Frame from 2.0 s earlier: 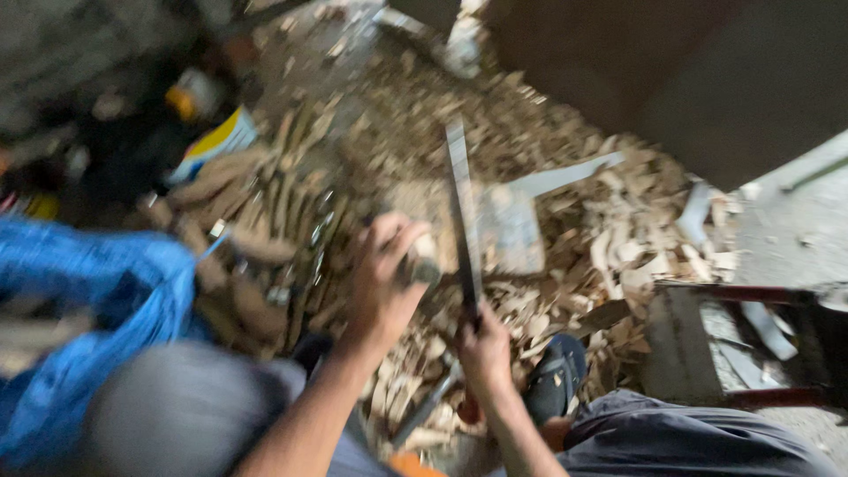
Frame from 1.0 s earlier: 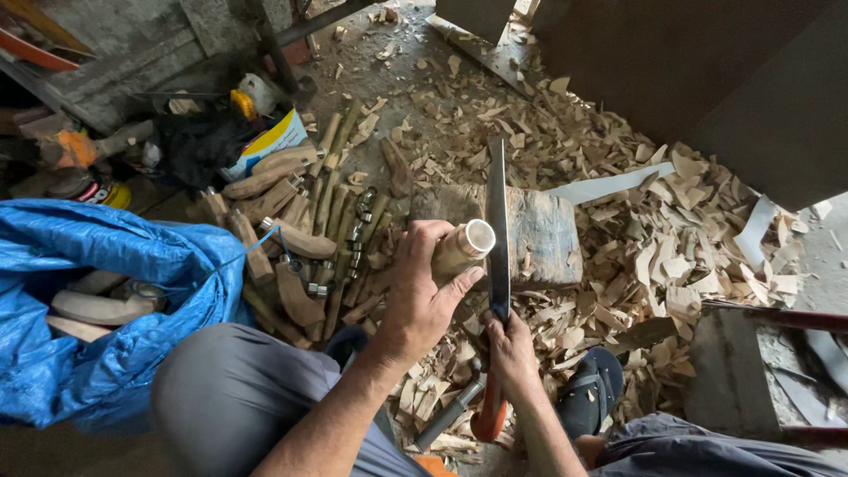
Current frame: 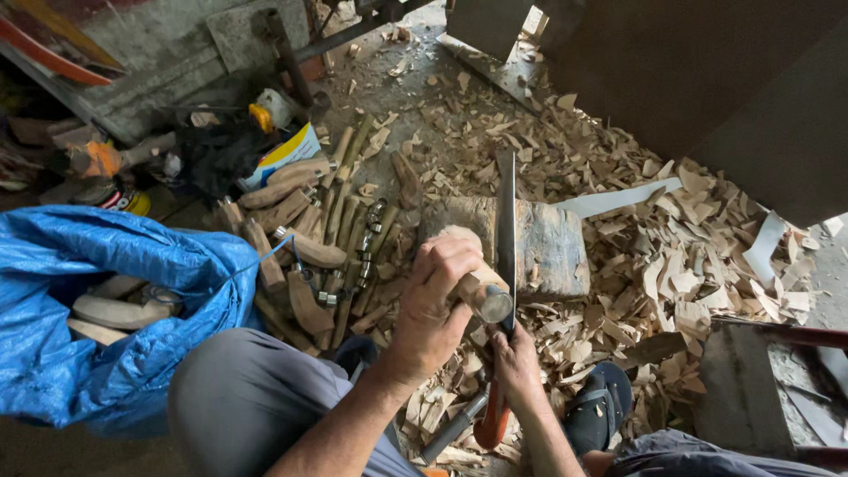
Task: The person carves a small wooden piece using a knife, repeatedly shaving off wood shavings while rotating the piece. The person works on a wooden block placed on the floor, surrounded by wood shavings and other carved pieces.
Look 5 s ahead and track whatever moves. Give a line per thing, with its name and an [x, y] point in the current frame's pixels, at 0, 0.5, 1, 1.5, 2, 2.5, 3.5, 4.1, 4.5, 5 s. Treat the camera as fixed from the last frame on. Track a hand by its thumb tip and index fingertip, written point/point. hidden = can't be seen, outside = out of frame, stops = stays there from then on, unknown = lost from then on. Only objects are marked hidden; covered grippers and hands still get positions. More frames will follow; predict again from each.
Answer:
carved wooden handle with metal ferrule: [477, 282] [471, 293] [468, 298] [463, 261] [471, 278] [467, 276] [463, 286] [475, 295] [478, 291] [486, 295]
long knife with orange handle: [506, 276] [507, 284] [512, 284] [539, 244] [501, 236] [487, 239] [498, 243] [482, 247] [489, 240] [487, 237]
left hand: [489, 287]/[487, 260] [468, 284]/[478, 245] [453, 267]/[465, 253] [479, 283]/[465, 239] [481, 292]/[477, 253] [477, 295]/[469, 255] [472, 285]/[470, 266] [479, 300]/[484, 269] [475, 296]/[477, 262] [455, 294]/[481, 268]
right hand: [495, 328]/[490, 324] [501, 327]/[490, 330] [508, 327]/[498, 333] [521, 332]/[509, 339] [504, 338]/[502, 340] [503, 344]/[498, 334] [501, 340]/[499, 343] [498, 342]/[495, 333] [500, 338]/[501, 335] [511, 345]/[508, 327]

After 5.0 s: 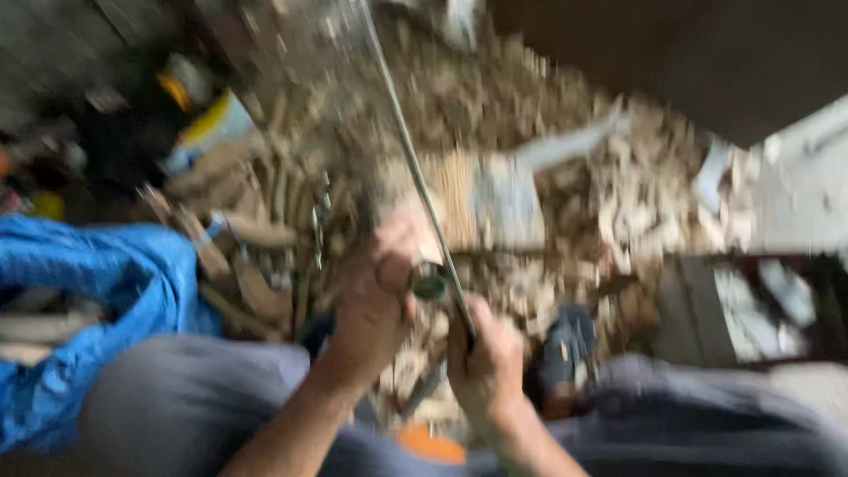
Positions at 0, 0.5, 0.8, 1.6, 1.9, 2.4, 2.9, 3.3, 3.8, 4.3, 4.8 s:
carved wooden handle with metal ferrule: [427, 269] [415, 244] [390, 210] [395, 247] [389, 256] [399, 244] [392, 249] [405, 248] [405, 254] [397, 258] [400, 236]
long knife with orange handle: [427, 205] [411, 220] [472, 223] [434, 194] [440, 191] [503, 182] [424, 223] [485, 196] [481, 199] [426, 226] [449, 183]
left hand: [393, 271]/[420, 240] [392, 223]/[408, 242] [392, 221]/[386, 208] [408, 271]/[382, 212] [408, 264]/[382, 225] [410, 260]/[387, 222] [406, 273]/[382, 218] [408, 277]/[387, 233] [411, 275]/[394, 233] [407, 272]/[389, 226] [402, 273]/[391, 221]
right hand: [459, 320]/[454, 301] [445, 308]/[442, 299] [464, 329]/[456, 333] [446, 310]/[444, 303] [453, 311]/[448, 306] [465, 311]/[460, 305] [437, 319]/[437, 307] [478, 319]/[472, 317] [453, 320]/[445, 309] [438, 320]/[434, 303] [456, 301]/[447, 291]

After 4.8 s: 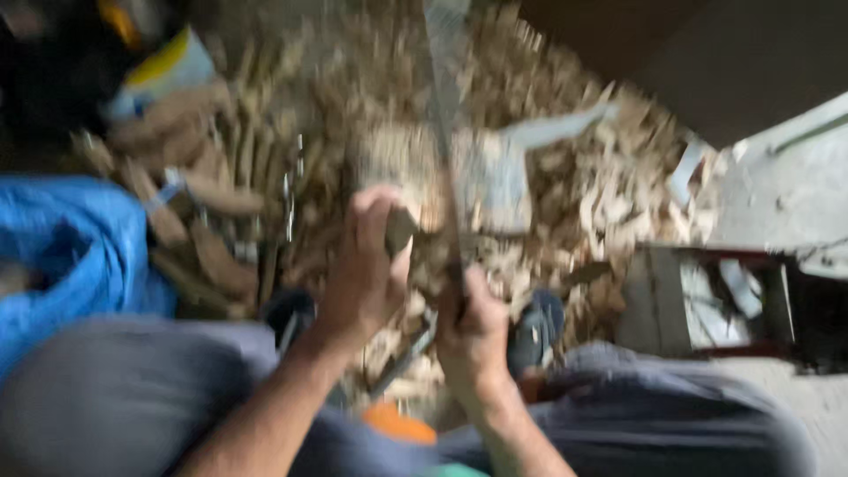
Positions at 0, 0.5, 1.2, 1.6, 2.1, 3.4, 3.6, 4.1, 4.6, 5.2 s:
carved wooden handle with metal ferrule: [400, 225] [400, 229] [410, 250] [404, 227] [403, 241] [414, 233] [413, 226] [408, 235] [393, 240] [392, 242]
long knife with orange handle: [448, 172] [511, 169] [422, 220] [422, 191] [421, 215] [439, 190] [479, 198] [444, 227] [436, 226] [446, 198]
left hand: [399, 263]/[394, 209] [404, 252]/[395, 206] [410, 264]/[404, 219] [412, 256]/[401, 206] [412, 253]/[400, 196] [417, 261]/[410, 210] [413, 245]/[405, 199] [410, 259]/[401, 207] [404, 249]/[394, 199] [398, 260]/[384, 208]
right hand: [451, 293]/[441, 282] [456, 291]/[452, 281] [427, 287]/[422, 288] [435, 283]/[431, 280] [441, 290]/[431, 270] [443, 286]/[440, 277] [441, 285]/[440, 282] [436, 286]/[430, 280] [432, 296]/[427, 273] [433, 284]/[430, 285]

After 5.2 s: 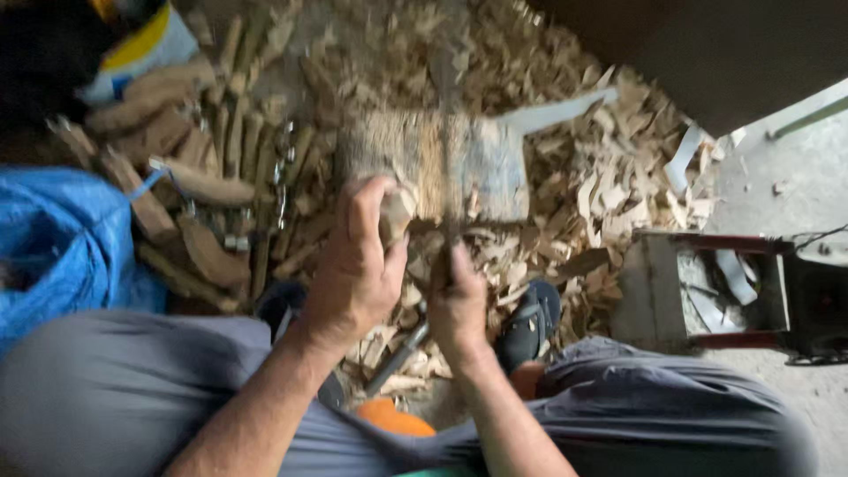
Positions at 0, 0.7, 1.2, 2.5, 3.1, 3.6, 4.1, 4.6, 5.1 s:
carved wooden handle with metal ferrule: [396, 209] [385, 195] [381, 196] [382, 184] [389, 186] [385, 191] [375, 184] [393, 173] [394, 192]
long knife with orange handle: [452, 166] [453, 190] [452, 195] [417, 153] [463, 142] [442, 149] [413, 157] [411, 137] [414, 158]
left hand: [401, 229]/[389, 173] [339, 174]/[338, 149] [334, 174]/[340, 144] [388, 203]/[369, 150] [392, 200]/[381, 157] [388, 214]/[373, 172] [389, 195]/[372, 149] [396, 196]/[384, 151] [396, 191]/[388, 151]
right hand: [434, 254]/[430, 255] [441, 259]/[440, 243] [438, 265]/[435, 249] [434, 259]/[436, 254] [443, 254]/[435, 248] [427, 249]/[419, 253] [428, 251]/[423, 236] [433, 239]/[433, 230] [422, 246]/[414, 246]

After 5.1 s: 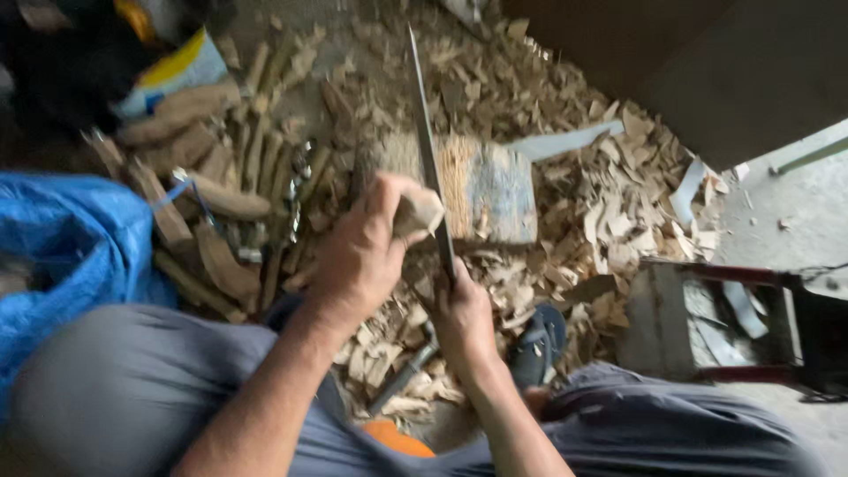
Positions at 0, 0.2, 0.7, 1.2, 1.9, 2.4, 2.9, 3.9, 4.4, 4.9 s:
carved wooden handle with metal ferrule: [417, 212] [419, 202] [416, 207] [409, 210] [414, 216] [416, 211] [422, 221] [370, 184] [386, 199] [386, 190]
long knife with orange handle: [432, 179] [486, 168] [474, 168] [461, 178] [458, 203] [433, 183] [442, 192] [462, 217] stops
left hand: [419, 211]/[413, 173] [415, 208]/[415, 168] [408, 215]/[407, 174] [416, 209]/[406, 176] [411, 226]/[406, 196] [401, 222]/[405, 194] [400, 223]/[411, 194] [355, 182]/[314, 152] [346, 180]/[352, 154] [398, 203]/[357, 146]
right hand: [439, 263]/[431, 263] [483, 263]/[471, 262] [473, 264]/[463, 262] [459, 261]/[452, 271] [451, 276]/[439, 282] [449, 275]/[446, 267] [449, 268]/[444, 256] [448, 283]/[446, 272] [445, 282]/[446, 267] [451, 276]/[446, 274]

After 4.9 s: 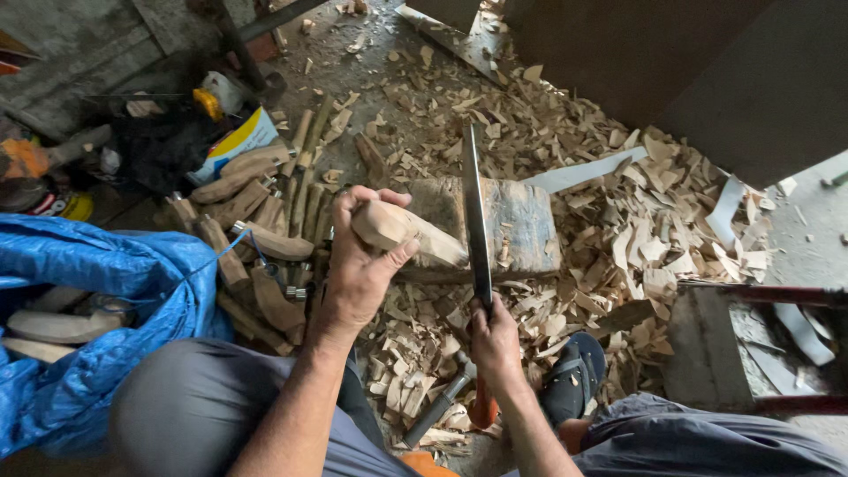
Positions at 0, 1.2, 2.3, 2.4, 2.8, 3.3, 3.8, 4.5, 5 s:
carved wooden handle with metal ferrule: [404, 232] [412, 260] [406, 263] [416, 243] [403, 251] [407, 245] [413, 252] [410, 247] [418, 248]
long knife with orange handle: [478, 252] [484, 210] [465, 248] [479, 205] [455, 217] [487, 211] [473, 216] [483, 211] [484, 207]
left hand: [416, 243]/[378, 197] [417, 267]/[410, 231] [412, 265]/[407, 224] [414, 276]/[407, 230] [414, 272]/[401, 236] [416, 262]/[396, 226] [420, 268]/[404, 231] [419, 256]/[406, 223] [421, 264]/[414, 227]
right hand: [477, 307]/[473, 305] [485, 318]/[479, 308] [475, 313]/[473, 294] [479, 311]/[478, 301] [470, 308]/[467, 306] [477, 321]/[470, 309] [464, 321]/[455, 289] [481, 316]/[468, 313] [462, 297]/[457, 289]

